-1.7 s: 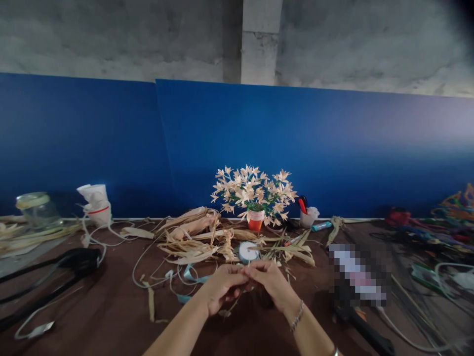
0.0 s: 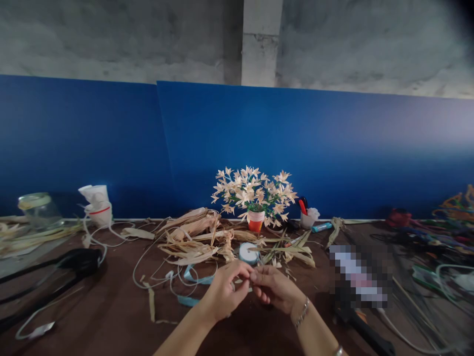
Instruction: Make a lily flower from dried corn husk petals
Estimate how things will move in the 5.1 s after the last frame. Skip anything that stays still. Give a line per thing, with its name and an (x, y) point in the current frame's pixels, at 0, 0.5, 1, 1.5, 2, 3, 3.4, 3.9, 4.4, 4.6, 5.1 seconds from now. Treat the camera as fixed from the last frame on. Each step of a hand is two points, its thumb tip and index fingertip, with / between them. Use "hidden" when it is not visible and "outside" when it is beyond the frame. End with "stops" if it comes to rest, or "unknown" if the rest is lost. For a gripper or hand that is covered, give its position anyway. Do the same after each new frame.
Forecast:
thin green flower stem: (244, 280) (247, 271) (248, 274) (249, 265) (250, 268) (246, 278) (248, 275) (248, 272) stops
left hand: (247, 280)/(252, 283) (247, 272)/(247, 271) (243, 264)/(245, 267) (238, 265)/(237, 243) (247, 271)/(255, 269) (250, 269)/(247, 276) (251, 274)/(245, 278) (250, 274)/(246, 274) (249, 268)/(245, 275) (247, 270)/(243, 273) (250, 271)/(251, 275)
right hand: (250, 273)/(254, 284) (247, 270)/(250, 276) (251, 265)/(253, 274) (252, 264)/(254, 269) (250, 269)/(251, 277) (253, 266)/(251, 274) (251, 265)/(250, 273) (252, 261)/(251, 270) stops

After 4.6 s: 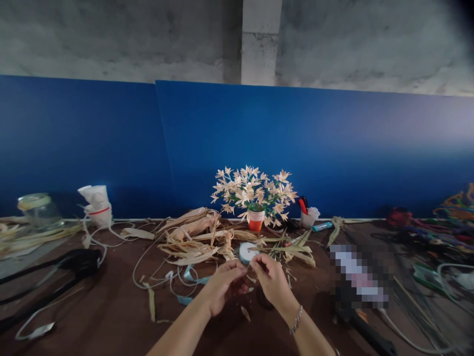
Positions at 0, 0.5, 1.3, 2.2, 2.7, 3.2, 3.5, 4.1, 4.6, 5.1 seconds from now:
black hot glue gun: (358, 321) (358, 321) (358, 321) (358, 321) (358, 321) (358, 321) (358, 321) (349, 306) (345, 274) (329, 259)
roll of clear tape: hidden hidden hidden hidden hidden hidden hidden hidden (341, 305) (318, 273)
left hand: (247, 270)/(243, 273) (250, 271)/(251, 275) (242, 260)/(243, 266) (251, 269)/(253, 264) (252, 271)/(249, 283) (255, 278)/(254, 280) (252, 275)/(251, 282) (253, 274)/(252, 280) (250, 268)/(249, 273) (249, 267)/(250, 273)
right hand: (252, 262)/(252, 270) (253, 261)/(252, 269) (251, 264)/(250, 272) (250, 262)/(249, 270) (251, 262)/(252, 270) (255, 263)/(260, 271) (267, 267)/(265, 263) (365, 330)/(353, 306) (337, 277)/(340, 279) (323, 263)/(326, 264)

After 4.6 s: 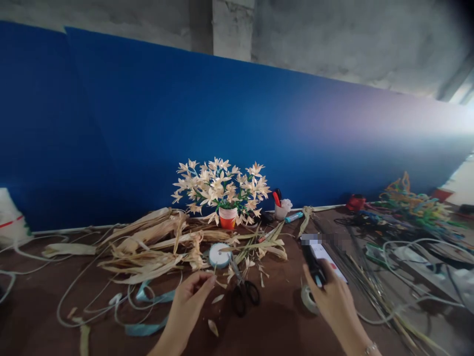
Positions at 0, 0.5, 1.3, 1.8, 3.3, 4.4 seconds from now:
thin green flower stem: (215, 275) (215, 271) (208, 269) (209, 270) (208, 270) (200, 267)
black hot glue gun: (314, 267) (300, 251) (234, 275) (232, 278) hidden (293, 280)
roll of clear tape: (309, 299) (289, 266) (281, 268) stops
left hand: (217, 276)/(217, 280) (216, 276)/(218, 280) (208, 270)/(210, 277) (207, 270)/(211, 276) (209, 272)/(210, 275) (199, 262)/(202, 262)
right hand: (306, 270)/(309, 270) (294, 256)/(296, 255) (229, 280)/(231, 275) (227, 282)/(226, 283) unknown

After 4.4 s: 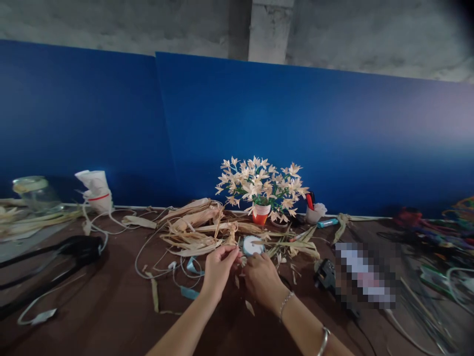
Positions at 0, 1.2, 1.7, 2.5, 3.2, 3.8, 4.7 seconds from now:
thin green flower stem: (239, 253) (244, 257) (246, 256) (244, 260) (247, 257) stops
left hand: (239, 249)/(240, 250) (243, 256)/(245, 259) (248, 255)/(248, 257) (246, 257)/(244, 259) (247, 258)/(249, 259) (246, 258)/(248, 263) (250, 255)/(251, 265)
right hand: (246, 275)/(246, 276) (254, 268)/(250, 269) (249, 260)/(249, 254) (250, 263)/(246, 261) (251, 259)/(250, 264) (255, 260)/(255, 265) (255, 255)/(255, 262)

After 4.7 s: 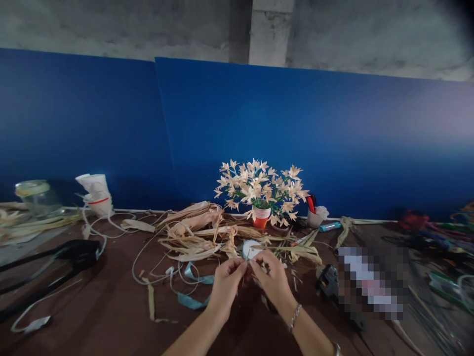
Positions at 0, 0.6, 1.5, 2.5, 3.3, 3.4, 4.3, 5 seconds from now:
left hand: (248, 261)/(250, 271) (251, 265)/(251, 273) (248, 266)/(250, 274) (241, 257)/(242, 262) (238, 256)/(239, 259) (238, 256)/(239, 259) (245, 265)/(248, 266) (246, 267)/(249, 268)
right hand: (254, 261)/(254, 268) (258, 260)/(256, 266) (257, 261)/(257, 266) (263, 278)/(262, 281) (247, 273)/(244, 273) (251, 268)/(248, 271) (256, 267)/(257, 274) (255, 266)/(257, 273)

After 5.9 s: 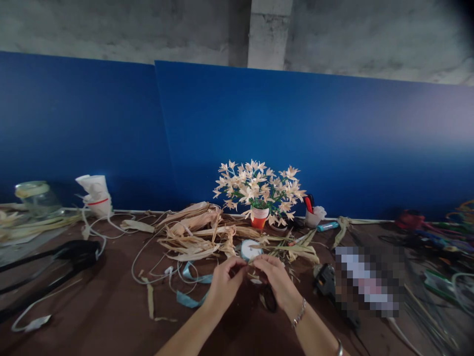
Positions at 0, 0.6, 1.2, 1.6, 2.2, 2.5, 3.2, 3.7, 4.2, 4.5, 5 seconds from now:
thin green flower stem: (247, 264) (246, 264) (246, 264) (248, 264) (249, 264) (249, 264) (239, 257) (241, 258) (237, 256) (236, 257) (238, 262)
small corn husk petal: (234, 288) (234, 288) (234, 288) (234, 288) (234, 288) (234, 288) (234, 288) (234, 288) (233, 286) (242, 272) (246, 268)
left hand: (246, 268)/(249, 269) (243, 266)/(247, 271) (244, 267)/(246, 270) (245, 265)/(247, 267) (249, 266)/(249, 270) (250, 269)/(250, 272) (238, 256)/(238, 255) (242, 260)/(242, 260) (238, 255)/(237, 258) (240, 258)/(236, 260) (248, 268)/(241, 267)
right hand: (254, 263)/(257, 271) (256, 260)/(255, 266) (253, 265)/(253, 268) (258, 257)/(255, 263) (259, 254)/(256, 262) (256, 256)/(258, 265) (263, 277)/(260, 280) (264, 279)/(261, 279) (237, 293)/(235, 282) (248, 274)/(245, 279) (253, 269)/(251, 274)

